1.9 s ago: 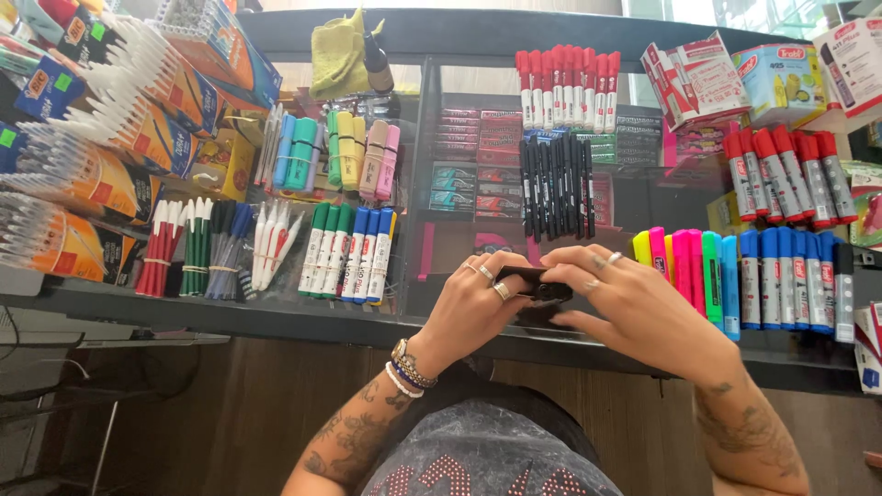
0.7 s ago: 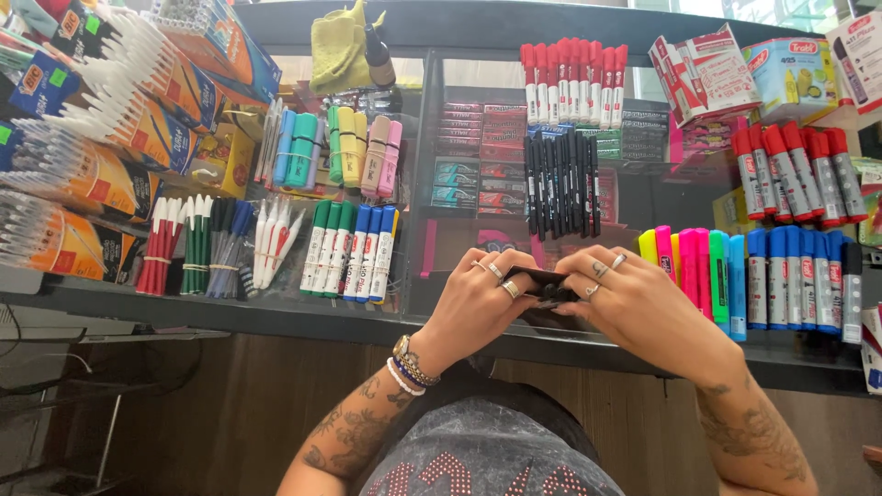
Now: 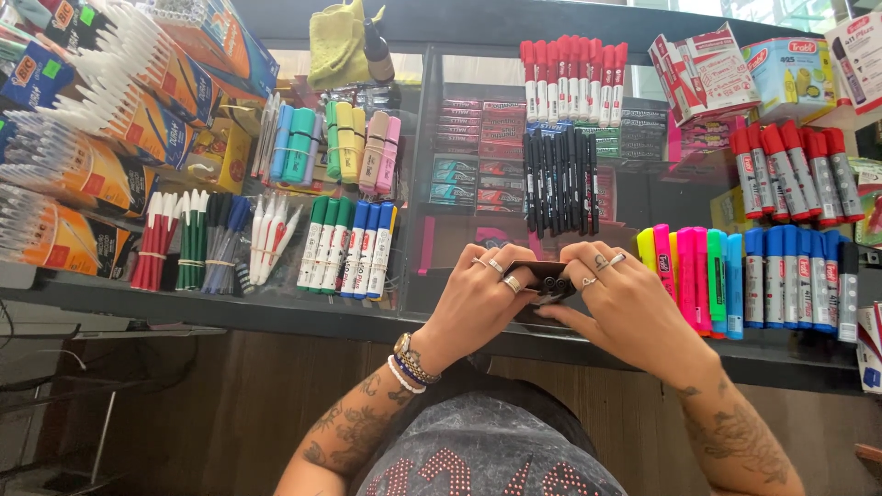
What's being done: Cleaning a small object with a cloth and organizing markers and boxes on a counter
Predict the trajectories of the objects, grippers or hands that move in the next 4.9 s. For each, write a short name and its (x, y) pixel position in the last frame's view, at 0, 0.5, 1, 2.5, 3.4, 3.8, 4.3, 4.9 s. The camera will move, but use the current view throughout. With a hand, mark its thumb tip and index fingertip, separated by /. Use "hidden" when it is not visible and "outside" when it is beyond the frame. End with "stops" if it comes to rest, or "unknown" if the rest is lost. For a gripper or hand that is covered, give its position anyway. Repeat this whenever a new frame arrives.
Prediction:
small black-and-white marker box: (542, 284) (542, 282) (540, 282) (545, 272) (535, 271) (526, 273) (525, 280) (520, 279)
thin black marker: (594, 185) (594, 185) (594, 185) (591, 194) (579, 259) hidden hidden hidden
left hand: (539, 286)/(531, 280) (539, 294)/(528, 280) (538, 294)/(526, 280) (519, 287)/(528, 260) (521, 281)/(526, 242) (523, 282)/(527, 236) (521, 281)/(527, 240) (517, 283)/(521, 237)
right hand: (540, 314)/(562, 267) (552, 296)/(561, 283) (537, 293)/(548, 284) (573, 141)/(584, 137) (594, 268)/(586, 264) (549, 270)/(555, 272) (544, 272)/(548, 272) (536, 275)/(544, 278)

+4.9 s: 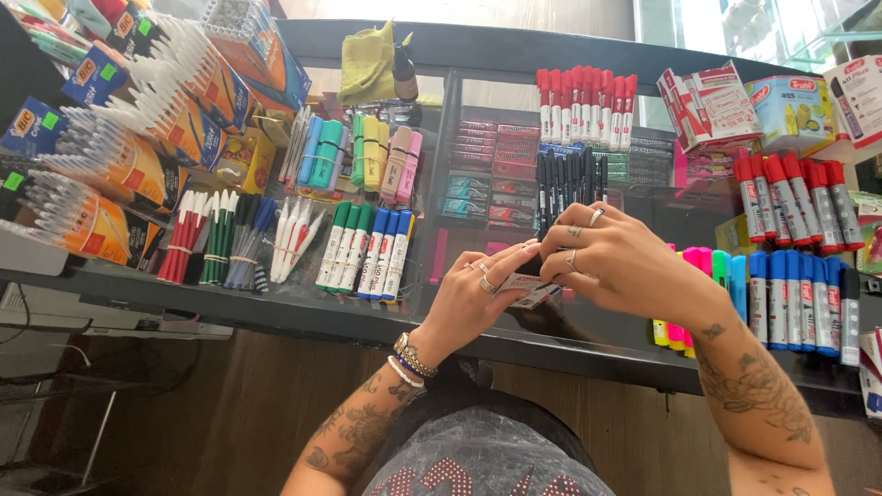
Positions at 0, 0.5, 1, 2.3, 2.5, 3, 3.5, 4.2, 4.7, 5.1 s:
thin black marker: (604, 183) (604, 183) (601, 225) (565, 255) (539, 265) hidden hidden hidden hidden hidden
thin black marker: hidden hidden hidden (600, 195) (600, 195) (600, 195) (600, 195) (600, 195) (609, 221) (613, 227)
left hand: (528, 291)/(534, 246) (526, 291)/(530, 247) (523, 301)/(521, 268) (525, 294)/(513, 244) (525, 296)/(515, 245) (524, 296)/(517, 248) (523, 297)/(517, 248) (527, 302)/(531, 267) (524, 300)/(544, 272) (525, 308)/(525, 270)
right hand: (547, 280)/(555, 283) (547, 285)/(541, 266) (573, 191)/(576, 185) (581, 252)/(564, 240) (544, 254)/(528, 264) (522, 276)/(526, 288) (527, 279)/(524, 279) (607, 209)/(611, 188) (583, 168)/(593, 178) (575, 171)/(595, 176)

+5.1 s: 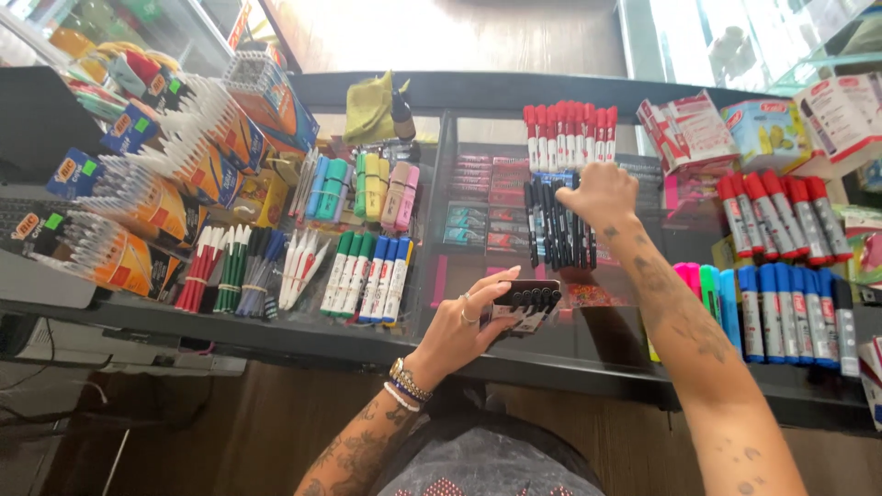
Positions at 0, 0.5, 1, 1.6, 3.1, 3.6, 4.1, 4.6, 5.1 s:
small black-and-white marker box: (525, 306) (531, 298) (530, 298) (531, 306) (507, 314) (512, 313) stops
thin black marker: (590, 237) (572, 215) (528, 242) (514, 253) hidden (546, 260) hidden hidden hidden
right hand: (562, 192)/(582, 196) (589, 227)/(594, 215) (557, 266)/(551, 265) (530, 275)/(530, 277) (514, 297)/(512, 286) (524, 288)/(520, 284) (528, 293)/(512, 283) stops

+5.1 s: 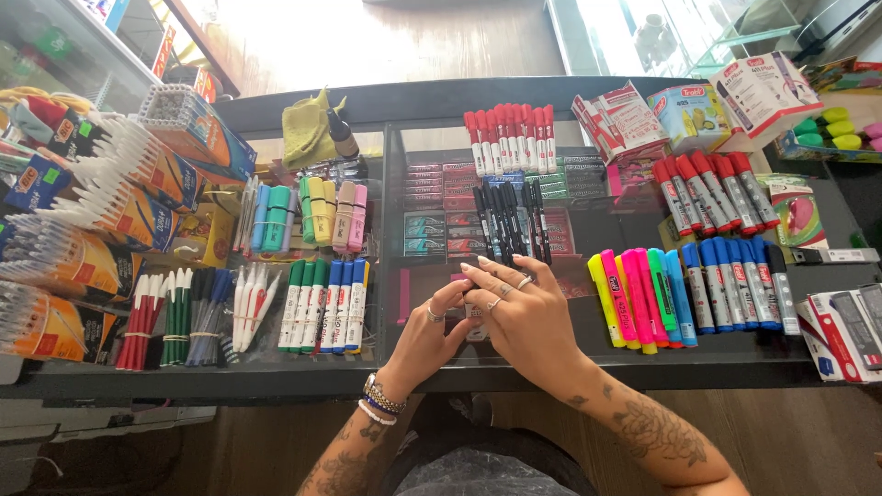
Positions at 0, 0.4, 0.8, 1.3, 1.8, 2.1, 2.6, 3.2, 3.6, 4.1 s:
small black-and-white marker box: (475, 325) (479, 323) (483, 320) (493, 313) (492, 312) (494, 314) (495, 319) (491, 322) (491, 326) hidden
left hand: (477, 322)/(467, 281) (480, 320)/(472, 282) (478, 320)/(472, 288) (478, 315)/(470, 283) (481, 313)/(471, 279) (483, 316)/(473, 284) (478, 304)/(473, 296) (480, 313)/(482, 291) (489, 322)/(482, 305) (470, 315)/(461, 295)
right hand: (479, 302)/(468, 303) (481, 298)/(468, 300) (480, 295)/(473, 288) (478, 290)/(485, 281) (480, 277)/(475, 273) (485, 281)/(483, 274) (470, 300)/(478, 285) (477, 298)/(479, 294) (481, 319)/(483, 302) (448, 313)/(474, 292)

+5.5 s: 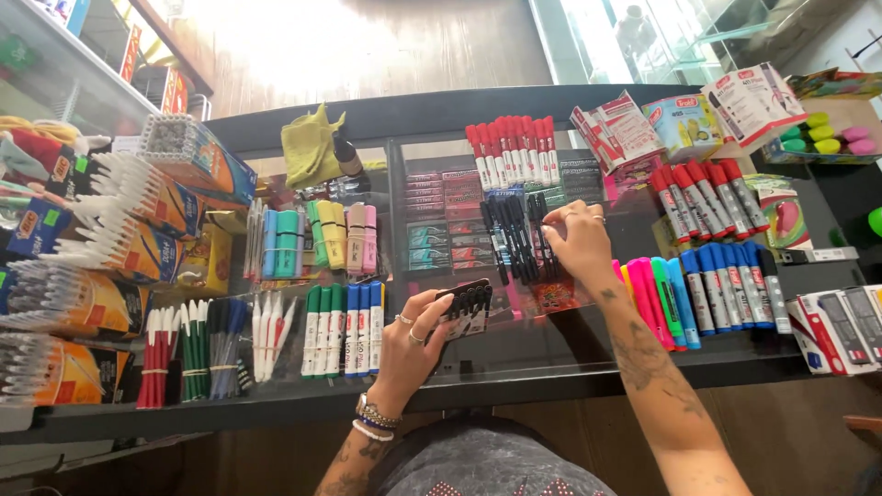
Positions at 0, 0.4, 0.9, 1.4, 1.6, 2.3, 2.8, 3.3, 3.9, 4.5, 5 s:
small black-and-white marker box: (464, 310) (464, 311) (483, 308) (479, 308) (479, 309) (474, 324) hidden hidden (476, 323) (483, 315) (470, 335)
thin black marker: (547, 231) (550, 220) (574, 278) (474, 281) (473, 289) hidden hidden hidden hidden hidden hidden
left hand: (451, 321)/(449, 298) (452, 323)/(443, 305) (470, 314)/(458, 303) (477, 314)/(450, 291) (476, 315)/(451, 290) (473, 320)/(446, 291) (471, 323)/(449, 294) (470, 324)/(466, 303) (469, 332)/(460, 311) (506, 336)/(490, 283) (502, 342)/(487, 308)
right hand: (549, 229)/(551, 222) (542, 218)/(554, 214) (605, 260)/(592, 248) (471, 286)/(461, 282) (463, 300)/(459, 287) (462, 309)/(452, 291) (463, 314)/(453, 303) (467, 315)/(463, 312) (472, 334)/(472, 298) (481, 350)/(504, 276) (525, 216)/(542, 207)

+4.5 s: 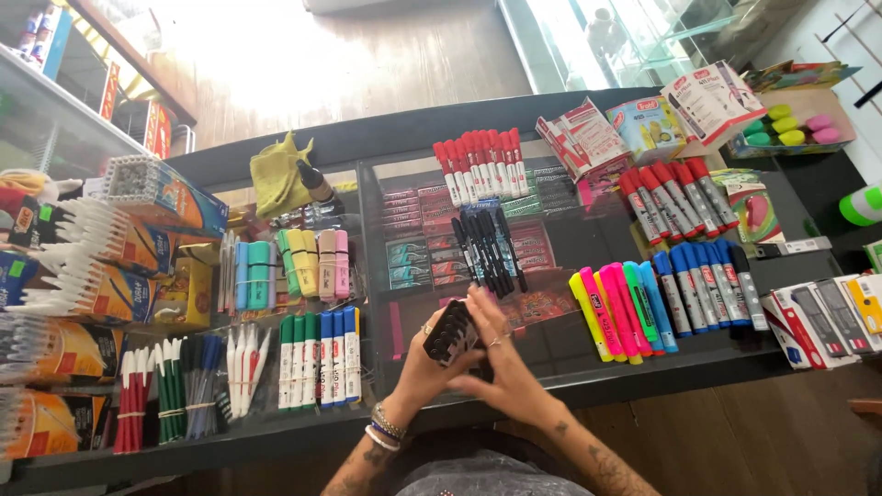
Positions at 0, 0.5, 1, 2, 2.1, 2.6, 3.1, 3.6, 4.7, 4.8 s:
small black-and-white marker box: (453, 336) (444, 357) (463, 369) (449, 364) (455, 372) (451, 373) (469, 367) stops
thin black marker: (511, 251) (512, 243) (512, 230) (506, 328) (504, 340) (510, 341) (577, 303) (479, 336) (465, 346) hidden
left hand: (480, 355)/(461, 302) (477, 362)/(460, 327) (488, 370)/(478, 342) (475, 375)/(439, 331) (478, 395)/(449, 332) (474, 417)/(455, 341) (498, 413)/(470, 337) stops
right hand: (452, 374)/(470, 296) (498, 229)/(515, 219) (511, 220)/(523, 194) (511, 338)/(530, 315) (504, 350)/(515, 323) (515, 349)/(536, 325) (588, 306)/(638, 267) (474, 344)/(470, 322) (470, 345)/(458, 343) (467, 352)/(449, 343)

